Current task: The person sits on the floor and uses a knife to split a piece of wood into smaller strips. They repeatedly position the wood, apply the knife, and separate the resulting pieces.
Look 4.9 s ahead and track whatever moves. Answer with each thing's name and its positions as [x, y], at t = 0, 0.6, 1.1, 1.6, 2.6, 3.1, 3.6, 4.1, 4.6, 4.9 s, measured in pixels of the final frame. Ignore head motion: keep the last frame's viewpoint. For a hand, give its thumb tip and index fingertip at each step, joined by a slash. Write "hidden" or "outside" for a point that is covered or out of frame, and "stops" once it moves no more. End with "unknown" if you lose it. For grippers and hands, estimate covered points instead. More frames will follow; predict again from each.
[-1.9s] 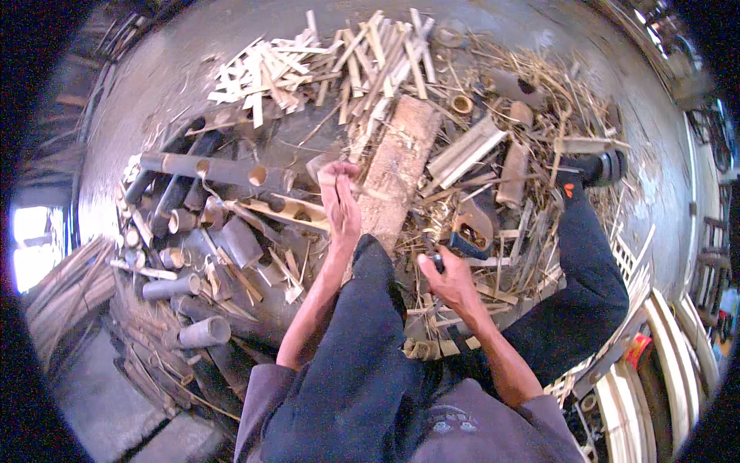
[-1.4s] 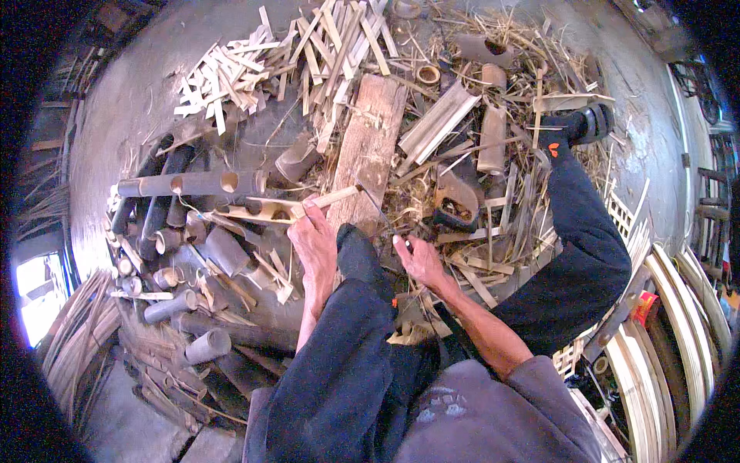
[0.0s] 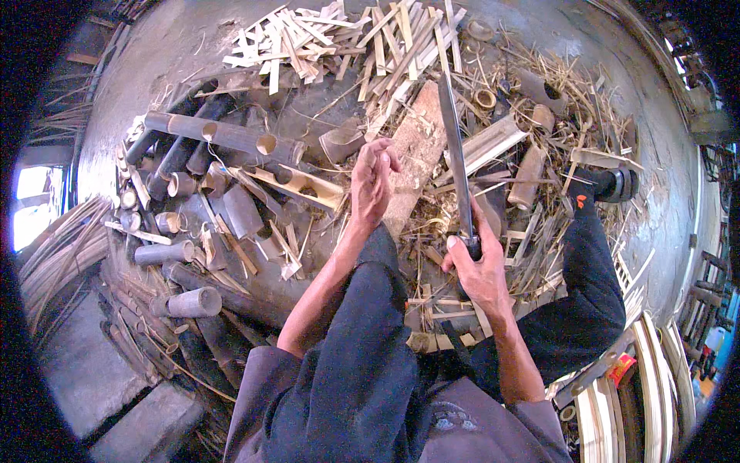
long knife with black handle: [458, 174] [451, 187] [450, 186] [447, 188] [439, 193] [435, 171] [439, 162] [428, 162] [419, 164] [412, 164]
thin pale bamboo strip: [387, 160] [407, 183] [410, 175] [413, 179] [429, 193] [430, 187] [434, 185] [430, 186] [422, 191] [417, 203]
left hand: [386, 153]/[389, 148] [415, 176]/[415, 173] [409, 167]/[417, 168] [400, 168]/[417, 176] [421, 188]/[430, 194] [422, 184]/[428, 186] [428, 174]/[440, 177] [401, 167]/[434, 187] [385, 173]/[428, 184] [418, 190]/[392, 152]
right hand: [452, 236]/[463, 201] [456, 218]/[447, 200] [463, 216]/[444, 229] [461, 216]/[438, 227] [457, 217]/[444, 246] [445, 219]/[442, 197] [451, 219]/[448, 190] [439, 209]/[440, 186] [432, 213]/[433, 192] [429, 209]/[430, 190]

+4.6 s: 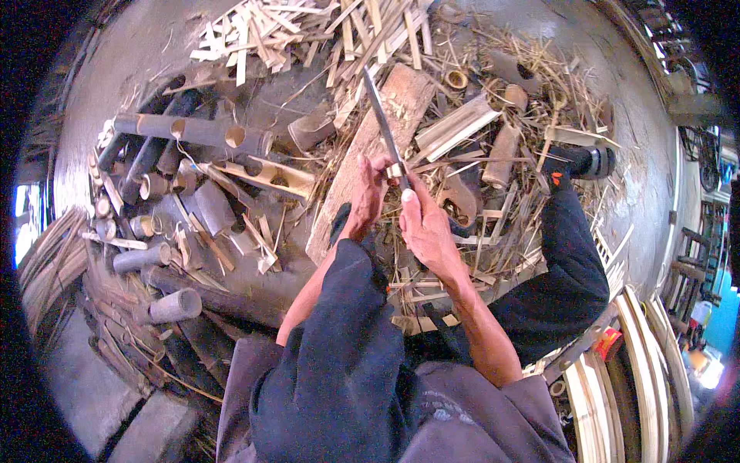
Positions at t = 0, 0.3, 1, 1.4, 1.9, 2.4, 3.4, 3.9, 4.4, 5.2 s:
long knife with black handle: [391, 144] [383, 144] [351, 176] [351, 174] [369, 171] [387, 203] [374, 220] [373, 229] [381, 215] [426, 185]
thin pale bamboo strip: [394, 171] [390, 184] [369, 205] [374, 188] [355, 168] [234, 50] hidden hidden hidden hidden
brown split bamboo length: [456, 127] [456, 127] [456, 127] [456, 127] [456, 127] [456, 127] [465, 116] [522, 125] [466, 103] [374, 124]
left hand: [356, 155]/[400, 164] [390, 170]/[362, 133] [376, 211]/[365, 197] [365, 185]/[353, 179] [333, 155]/[327, 159] [177, 80]/[189, 83] [440, 140]/[438, 133] [517, 118]/[510, 115] [458, 113]/[454, 106] [379, 164]/[378, 145]
right hand: [406, 193]/[405, 172] [402, 189]/[403, 170] [368, 216]/[373, 221] [366, 211]/[373, 214] [386, 197]/[385, 210] [403, 232]/[401, 231] [383, 256]/[394, 231] [376, 256]/[391, 233] [393, 247]/[401, 231] [426, 226]/[426, 225]

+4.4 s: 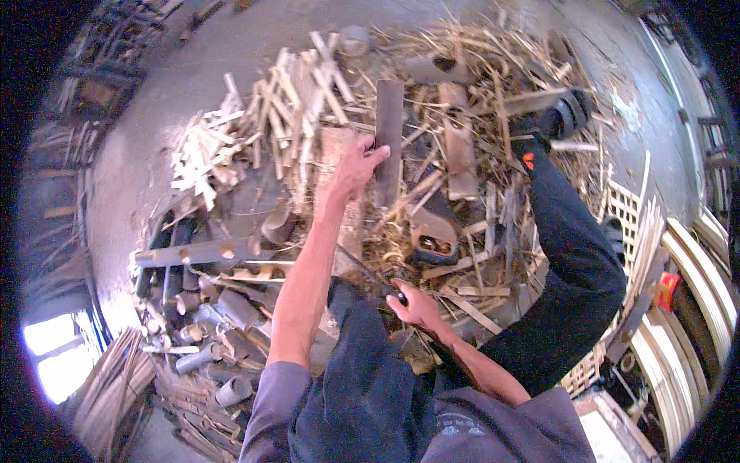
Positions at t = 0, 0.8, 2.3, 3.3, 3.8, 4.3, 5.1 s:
long knife with black handle: [370, 273] [397, 231] [306, 220] [356, 227] [294, 227] [290, 242] [310, 232]
brown split bamboo length: [388, 141] [297, 219] [305, 235] [298, 234] [315, 244] stops
left hand: [389, 153]/[386, 145] [318, 250]/[314, 231] [317, 241]/[312, 229] [304, 242]/[297, 235] [323, 247]/[319, 238] [323, 249]/[320, 238] [323, 257]/[313, 239]
right hand: [388, 299]/[397, 279] [412, 270]/[414, 267] [344, 265]/[353, 260] [379, 261]/[386, 250] [331, 281]/[342, 270] [331, 280]/[344, 266] [339, 271]/[348, 259]

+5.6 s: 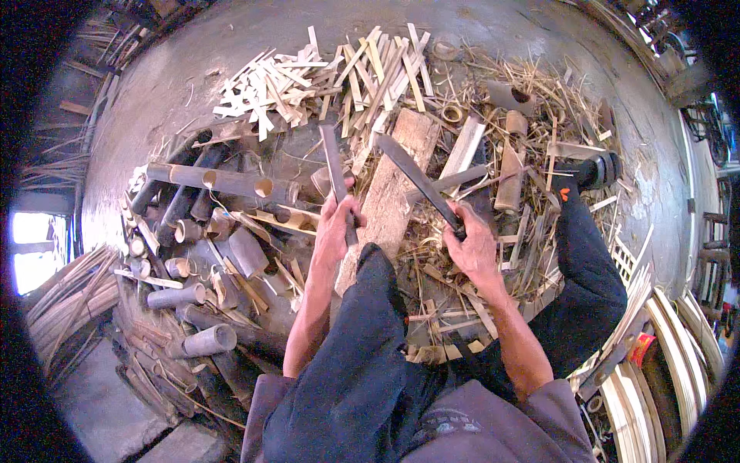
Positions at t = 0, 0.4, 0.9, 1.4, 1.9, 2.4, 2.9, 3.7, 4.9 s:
long knife with black handle: [423, 185] [353, 244] [429, 152] [469, 183] [392, 169] [378, 186] [448, 145] [468, 143] [357, 227]
brown split bamboo length: [339, 185] [360, 250] [369, 237] [378, 241] [346, 227] [371, 214] [380, 226] [350, 239] [370, 203]
left hand: [350, 196]/[353, 188] [370, 244]/[365, 238] [365, 256]/[376, 259] [355, 277]/[371, 264] [368, 220]/[373, 208] [373, 251]/[373, 253] [365, 251]/[381, 244] [356, 277]/[358, 255] [372, 230]/[371, 234]
right hand: [446, 226]/[452, 201] [408, 242]/[412, 238] [460, 193]/[466, 191] [466, 192]/[474, 186] [402, 218]/[410, 213] [431, 203]/[433, 198] [464, 185]/[472, 180] [474, 175]/[478, 176] [415, 241]/[412, 226]

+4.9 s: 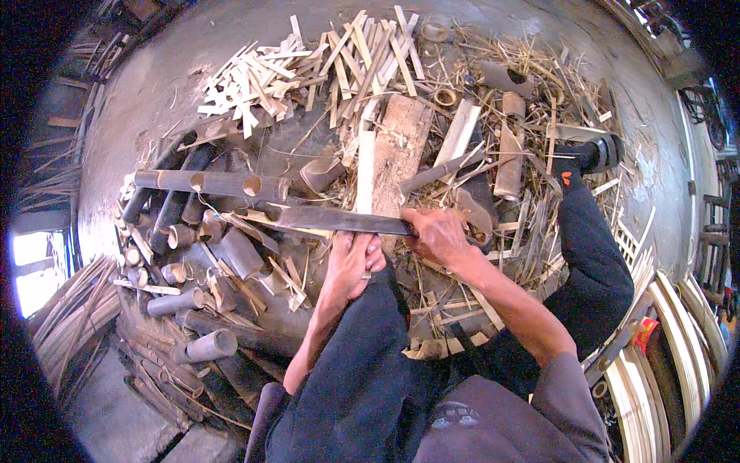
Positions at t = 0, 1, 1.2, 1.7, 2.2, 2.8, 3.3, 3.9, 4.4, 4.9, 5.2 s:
long knife with black handle: [353, 221] [458, 193] [421, 223] [430, 206] [431, 202] [419, 195] [416, 196] [415, 196] [409, 184] [406, 186] [380, 190]
brown split bamboo length: [365, 197] [333, 203] [318, 183] [373, 199] [382, 189] [409, 204] [410, 204] [410, 205] [411, 204] [405, 207] [391, 221]
left hand: [369, 226]/[368, 229] [358, 240]/[353, 217] [357, 202]/[349, 181] [368, 185]/[347, 157] [396, 189]/[390, 168] [416, 212]/[413, 199] [416, 214]/[415, 196] [417, 218]/[418, 194] [418, 216]/[416, 202] [414, 213]/[413, 191] [385, 221]/[382, 201]
right hand: [415, 234]/[411, 218] [456, 200]/[464, 198] [430, 255]/[433, 260] [433, 250]/[438, 214] [441, 241]/[440, 213] [439, 218]/[428, 254] [437, 219]/[426, 256] [433, 225]/[415, 227] [426, 235]/[423, 210] [423, 236]/[418, 208] [406, 245]/[402, 218]

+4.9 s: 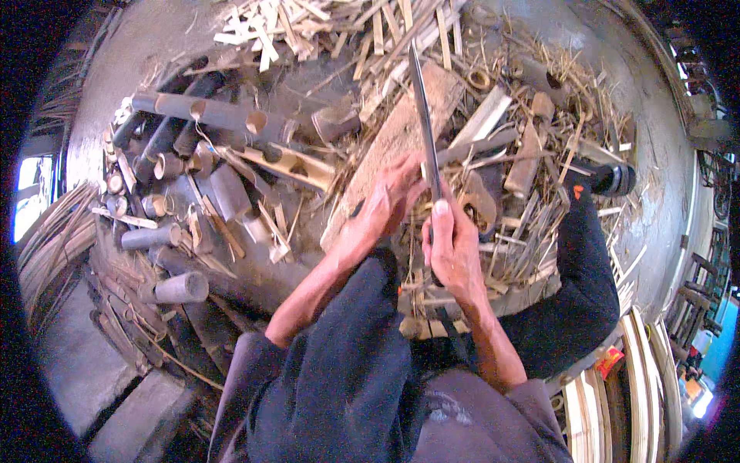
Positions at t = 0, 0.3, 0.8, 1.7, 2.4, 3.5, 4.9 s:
long knife with black handle: [429, 150] [400, 148] [410, 171] [423, 200] [430, 166] [432, 155] [411, 144]
brown split bamboo length: [423, 171] [403, 184] [390, 179] [386, 157] [416, 174] [423, 167] [406, 172]
left hand: [432, 181]/[436, 157] [397, 182]/[397, 160] [358, 175]/[363, 195] [378, 148]/[375, 124] [421, 184]/[419, 175] [429, 180]/[431, 161] [411, 197]/[402, 162]
right hand: [437, 207]/[435, 176] [416, 213]/[415, 183] [412, 214]/[411, 226] [426, 226]/[426, 213] [447, 199]/[427, 237] [442, 200]/[438, 173] [428, 208]/[425, 180]

